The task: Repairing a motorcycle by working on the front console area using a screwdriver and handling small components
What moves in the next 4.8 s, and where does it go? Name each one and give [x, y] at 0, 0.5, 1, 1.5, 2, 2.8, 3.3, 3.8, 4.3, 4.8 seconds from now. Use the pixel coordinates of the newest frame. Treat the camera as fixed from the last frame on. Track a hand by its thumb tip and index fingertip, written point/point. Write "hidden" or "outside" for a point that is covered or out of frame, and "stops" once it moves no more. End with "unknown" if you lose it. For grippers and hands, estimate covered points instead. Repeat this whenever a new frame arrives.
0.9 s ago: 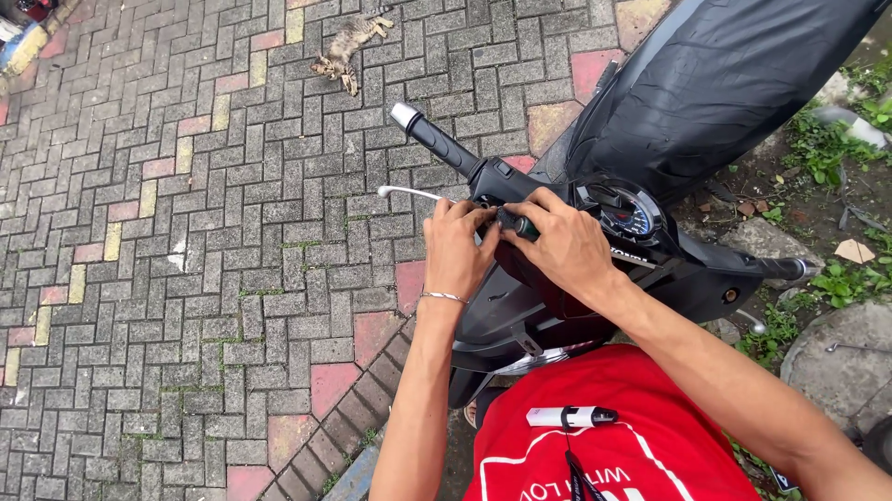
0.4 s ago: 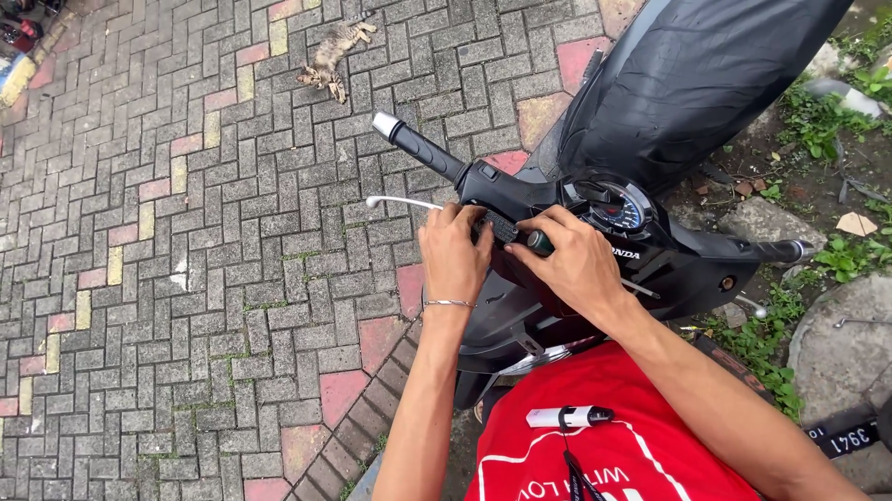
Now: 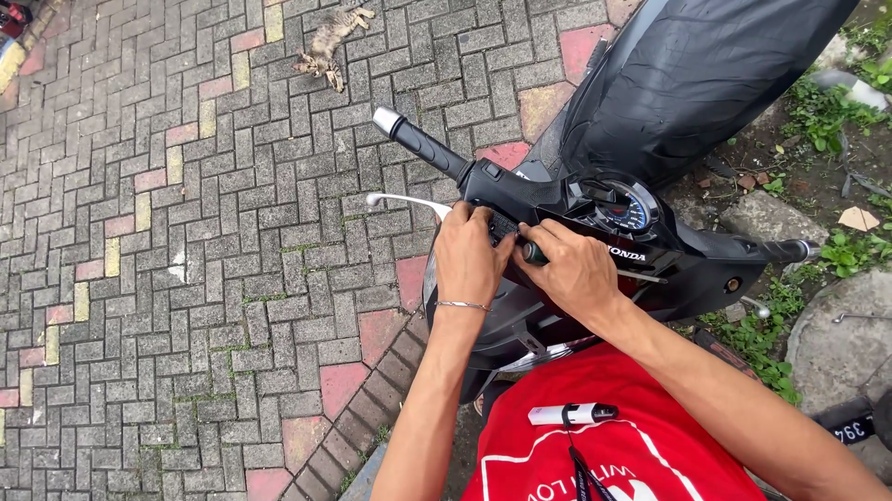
green-handled screwdriver: [532, 253] [598, 264] [618, 271] [598, 282] [553, 291] [541, 284] [527, 272] [534, 254] [544, 228] [534, 226]
left hand: [508, 238]/[489, 220] [515, 243]/[486, 216] [518, 243]/[488, 216] [524, 245]/[511, 217] [503, 274]/[516, 226] [428, 311]/[434, 288] [452, 476]/[448, 476] [437, 377]/[444, 367] [504, 200]/[502, 192] [515, 199]/[516, 198]
right hand: [516, 249]/[522, 235] [560, 278]/[561, 233] [578, 281]/[569, 252] [566, 295]/[553, 265] [532, 295]/[515, 251] [532, 292]/[512, 256] [528, 287]/[497, 234] [526, 261]/[504, 225] [523, 236]/[532, 223] [518, 238]/[534, 225]

